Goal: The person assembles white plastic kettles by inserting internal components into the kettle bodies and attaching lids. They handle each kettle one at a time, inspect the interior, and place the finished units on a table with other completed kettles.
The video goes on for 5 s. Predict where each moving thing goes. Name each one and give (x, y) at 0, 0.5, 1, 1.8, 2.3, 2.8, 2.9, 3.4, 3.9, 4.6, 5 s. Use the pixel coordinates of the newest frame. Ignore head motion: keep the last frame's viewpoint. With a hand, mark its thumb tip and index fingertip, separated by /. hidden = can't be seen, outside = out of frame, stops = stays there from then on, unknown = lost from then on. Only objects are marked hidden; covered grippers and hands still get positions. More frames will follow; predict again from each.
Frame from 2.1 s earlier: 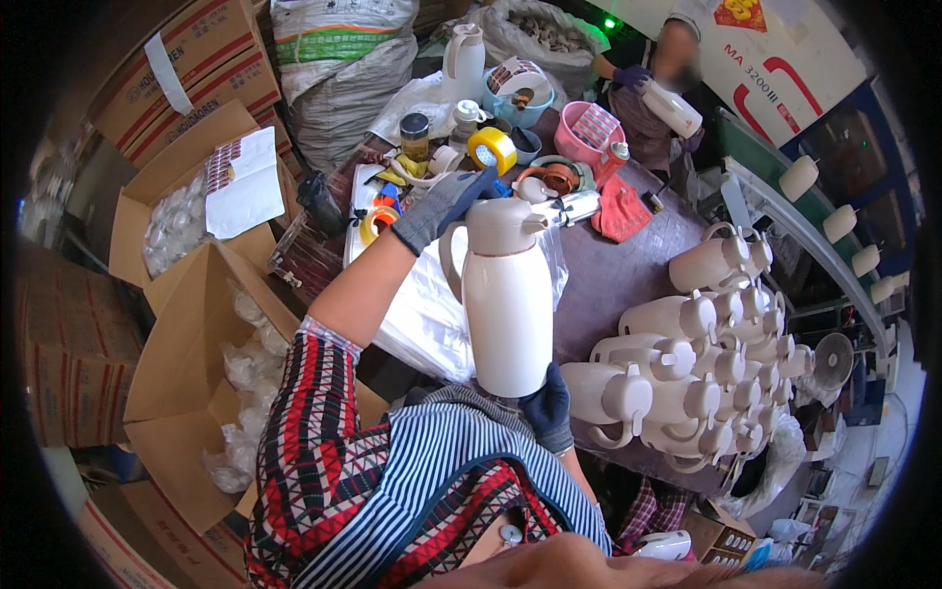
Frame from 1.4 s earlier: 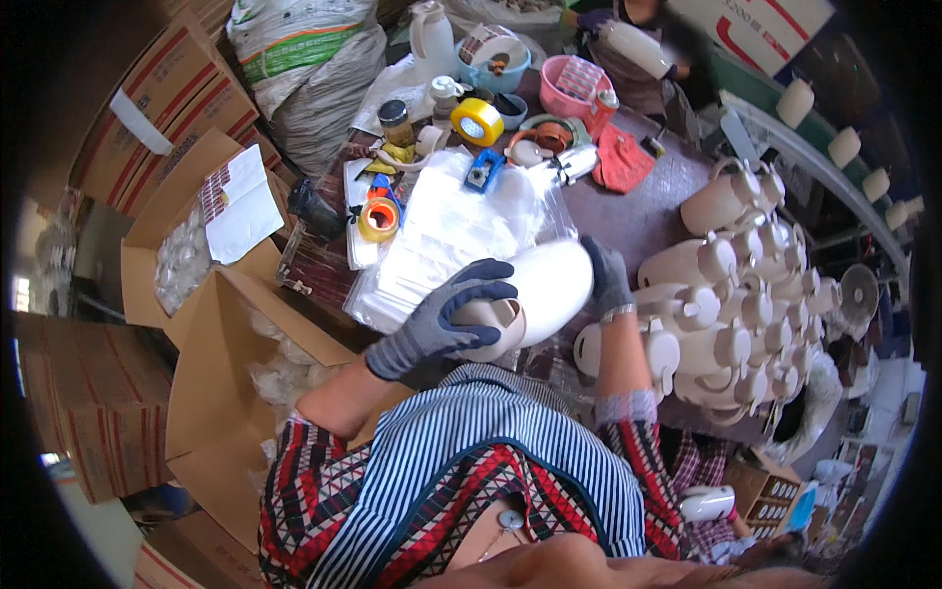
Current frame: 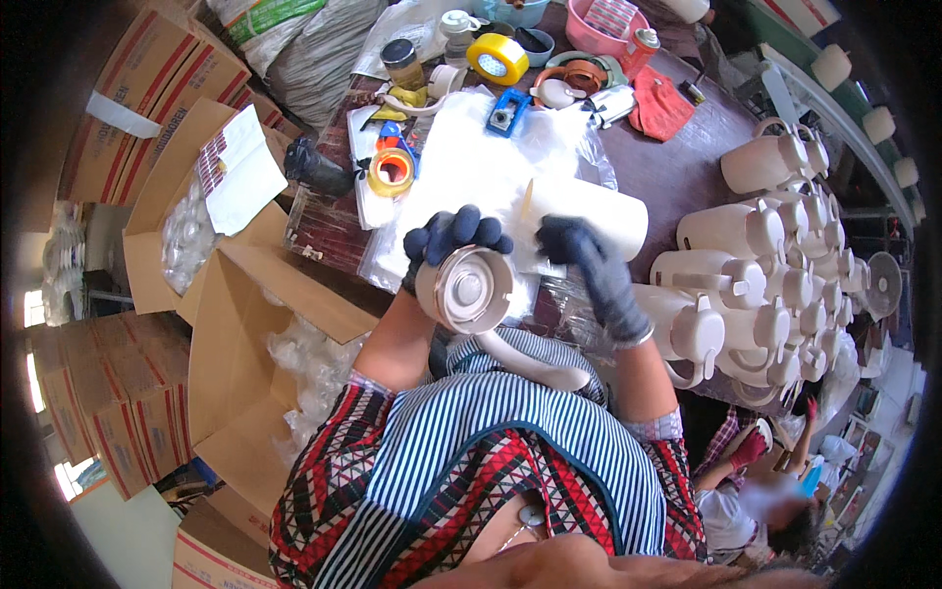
kettle lid with spout and handle: (467, 287) (534, 292) (547, 279) (568, 288) (567, 297) (568, 295) (572, 302) (567, 301) (578, 297) (538, 343) (535, 328)
thin copper-colored trim ring: (467, 290) (535, 294) (549, 282) (569, 289) (571, 300) (575, 298) (576, 304) (573, 303) (674, 296) (567, 324) (559, 319)
left hand: (412, 232)/(439, 245) (527, 279)/(548, 238) (530, 240)/(570, 239) (573, 301)/(590, 267) (565, 306)/(590, 278) (560, 304)/(591, 266) (561, 296)/(590, 264) (571, 314)/(597, 284) (579, 301)/(607, 270) (568, 299)/(594, 294) (539, 331)/(553, 296)
right hand: (569, 234)/(560, 218) (563, 291)/(572, 278) (579, 291)/(585, 279) (600, 295)/(605, 289) (598, 302)/(605, 293) (590, 308)/(600, 254) (586, 303)/(576, 256) (591, 307)/(581, 273) (638, 299)/(654, 284) (605, 352)/(609, 318) (590, 344)/(601, 315)

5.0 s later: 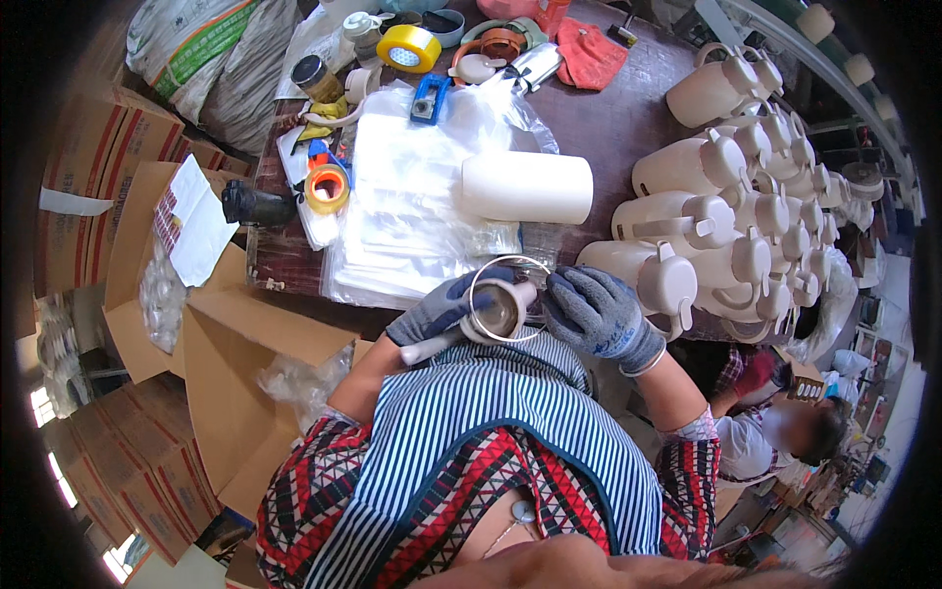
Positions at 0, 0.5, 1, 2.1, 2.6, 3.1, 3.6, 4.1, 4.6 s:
kettle lid with spout and handle: (495, 311) (517, 299) (521, 288) (526, 281) (524, 281) (524, 281) (526, 276) (527, 272) (532, 287)
thin copper-colored trim ring: (509, 299) (518, 299) (524, 290) (528, 280) (526, 281) (526, 283) (527, 277) (529, 274) (532, 292)
left hand: (497, 313)/(507, 274) (513, 304)/(520, 268) (502, 275)/(507, 242) (484, 259)/(506, 235) (482, 249)/(508, 236) (475, 246)/(507, 231) (498, 256)/(510, 224) (502, 255)/(510, 220) (474, 287)/(515, 236)
right hand: (548, 318)/(551, 287) (555, 320)/(551, 284) (559, 308)/(560, 274) (577, 294)/(575, 266) (573, 287)/(569, 259) (573, 285)/(566, 254) (575, 273)/(562, 252) (578, 272)/(563, 249) (578, 301)/(573, 265)

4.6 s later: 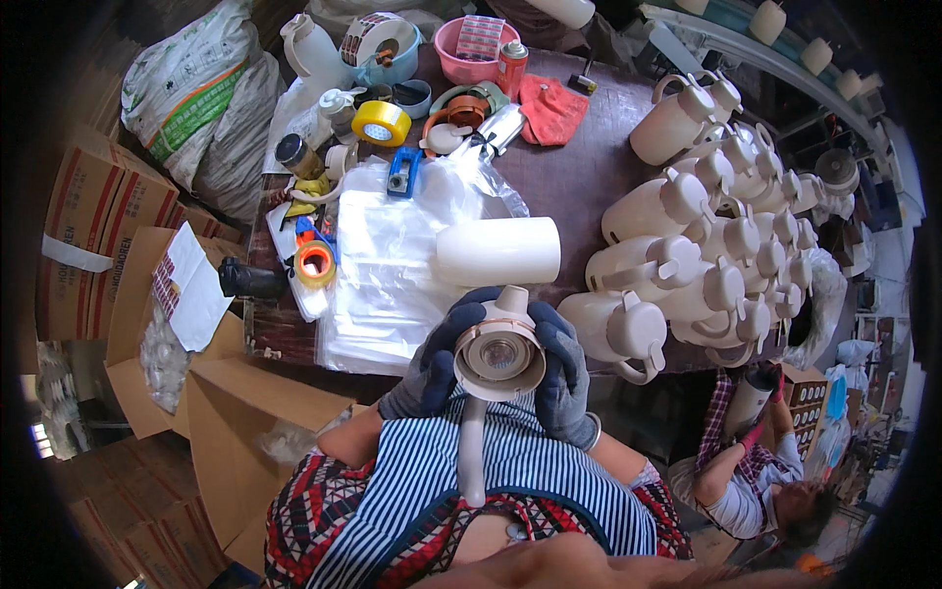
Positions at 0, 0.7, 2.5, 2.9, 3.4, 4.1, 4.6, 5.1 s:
white plastic kettle body: (497, 252) (497, 252) (494, 321) (521, 377) (517, 368) (532, 360) stops
kettle lid with spout and handle: (499, 353) (504, 329) (604, 332) (626, 357) (573, 377) (578, 374) stops
thin copper-colored trim ring: (499, 358) (504, 329) (581, 345) (608, 369) (547, 376) (556, 366) (565, 366) (558, 363)
left hand: (447, 358)/(481, 308) (485, 352)/(472, 294) (479, 335)/(490, 321) (520, 357)/(541, 348) (542, 340)/(566, 325) (542, 402)/(547, 325) (545, 399)/(549, 321) (537, 396)/(543, 318)
right hand: (543, 360)/(534, 329) (540, 344)/(537, 307) (583, 396)/(639, 306) (596, 413)/(661, 329) (561, 409)/(586, 377) (567, 404)/(585, 381) (577, 406)/(597, 374) (580, 408)/(591, 378)

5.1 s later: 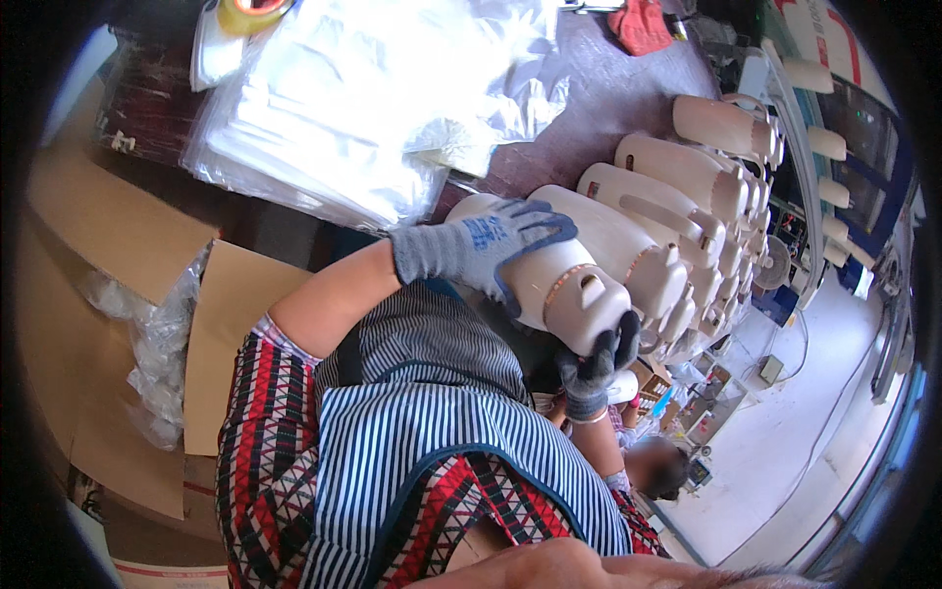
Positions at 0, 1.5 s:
white plastic kettle body: (521, 258) (599, 296)
kettle lid with spout and handle: (587, 309) (718, 209)
thin copper-colored trim ring: (564, 286) (691, 230)
left hand: (518, 315)/(573, 224) (644, 221)/(628, 147)
right hand: (555, 345)/(604, 327) (745, 260)/(714, 244)

